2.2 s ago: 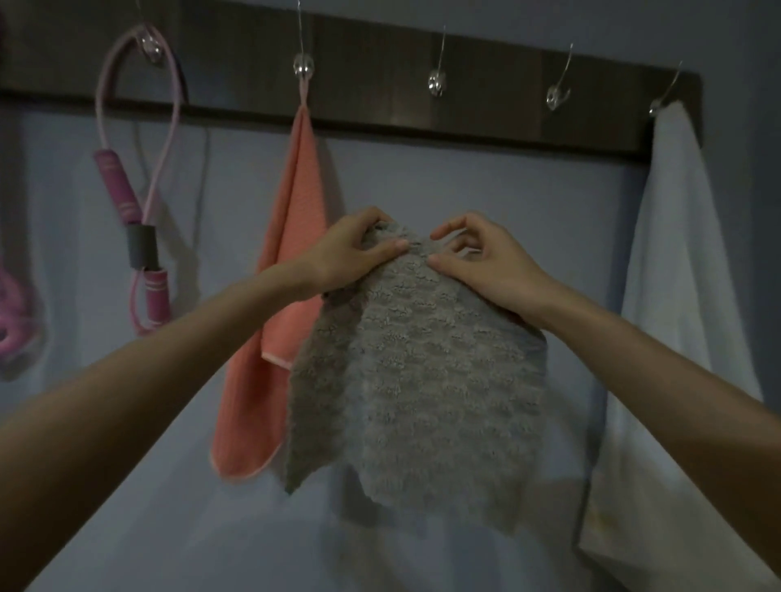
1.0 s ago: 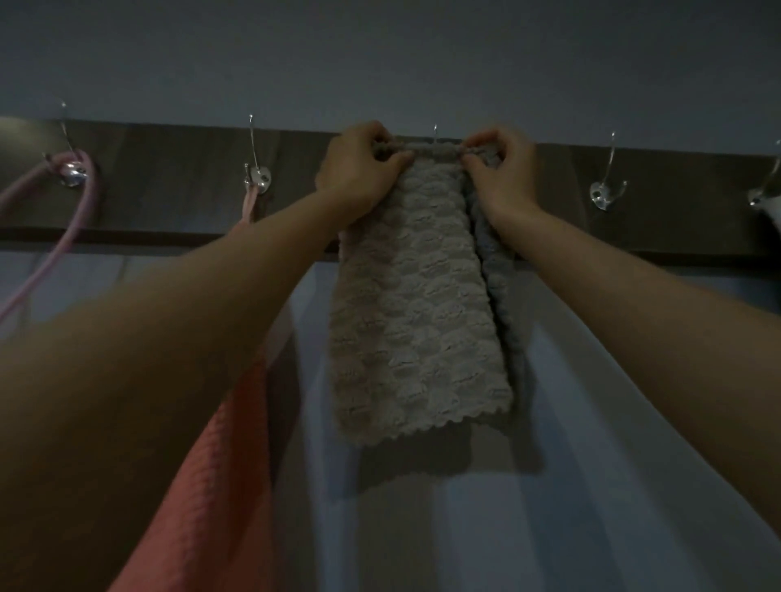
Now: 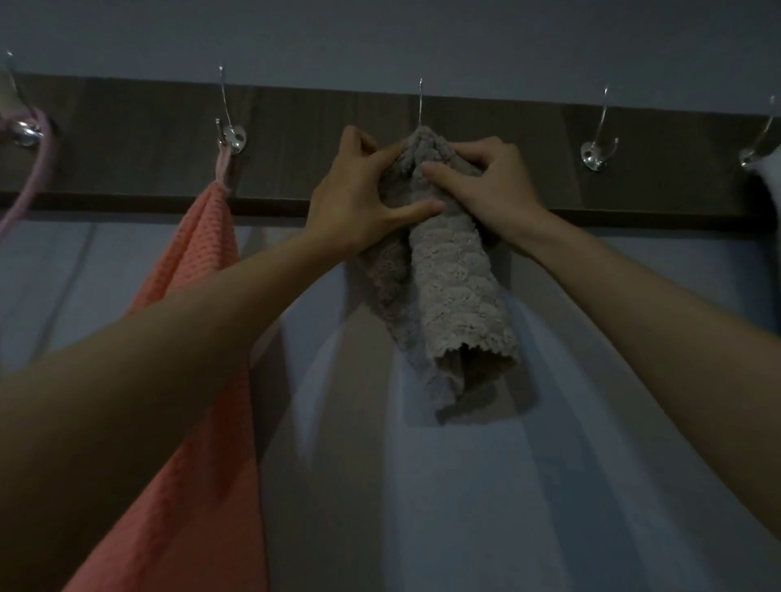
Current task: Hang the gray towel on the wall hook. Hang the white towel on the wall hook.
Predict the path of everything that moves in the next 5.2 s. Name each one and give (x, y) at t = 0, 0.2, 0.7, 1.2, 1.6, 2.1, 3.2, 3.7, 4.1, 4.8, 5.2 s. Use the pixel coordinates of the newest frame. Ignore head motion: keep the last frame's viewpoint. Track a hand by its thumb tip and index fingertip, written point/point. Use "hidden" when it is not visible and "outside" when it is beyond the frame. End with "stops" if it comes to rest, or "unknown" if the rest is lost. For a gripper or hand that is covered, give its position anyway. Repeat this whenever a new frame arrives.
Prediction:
small gray textured towel: (443, 269) (442, 271) (423, 274) (376, 241) hidden hidden hidden hidden hidden hidden hidden
left hand: (446, 203)/(416, 141) (439, 218)/(412, 168) (425, 257)/(386, 180) (408, 288)/(365, 206) (317, 331)/(304, 202) unknown
right hand: (429, 164)/(430, 146) (425, 174)/(422, 174) (434, 227)/(452, 159) (452, 281)/(463, 200) (495, 382)/(482, 234) unknown

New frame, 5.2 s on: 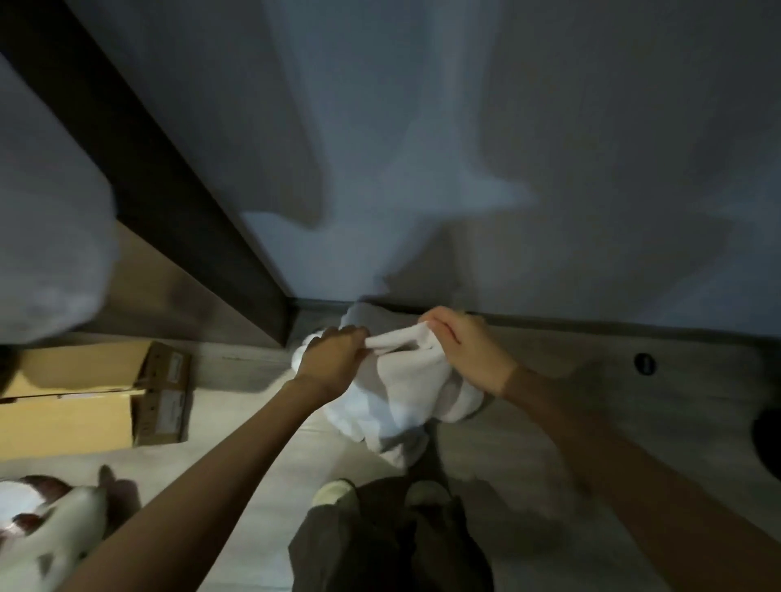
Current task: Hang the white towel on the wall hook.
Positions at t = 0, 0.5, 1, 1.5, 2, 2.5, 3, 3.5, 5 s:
large white towel: (393, 385) outside hidden hidden hidden hidden hidden hidden hidden
left hand: (369, 347)/(362, 345) (517, 270)/(433, 269) unknown

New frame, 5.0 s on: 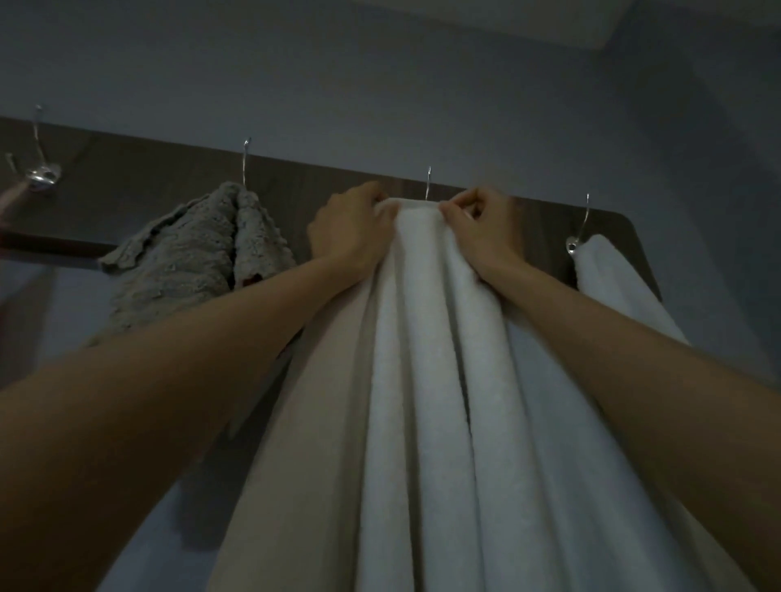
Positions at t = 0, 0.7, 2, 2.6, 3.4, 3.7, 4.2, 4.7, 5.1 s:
large white towel: (427, 415) (412, 486) hidden hidden hidden hidden hidden hidden hidden
left hand: (392, 199)/(384, 206) (407, 255)/(403, 231) unknown
right hand: (445, 203)/(448, 206) (441, 236)/(434, 218) unknown

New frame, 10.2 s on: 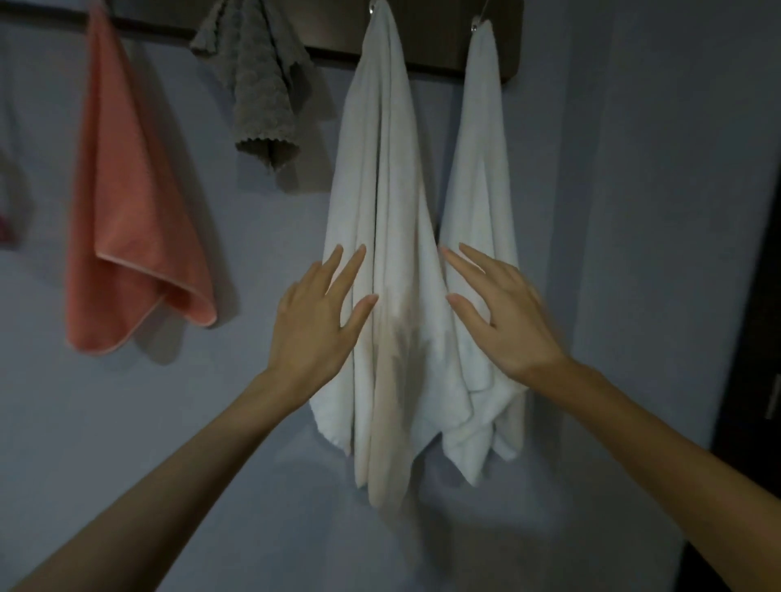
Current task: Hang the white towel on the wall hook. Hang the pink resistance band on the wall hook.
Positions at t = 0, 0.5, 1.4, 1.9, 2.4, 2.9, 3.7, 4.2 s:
left hand: (372, 296)/(357, 245) (385, 564)/(384, 467) unknown
right hand: (453, 292)/(449, 245) outside/(508, 544) unknown

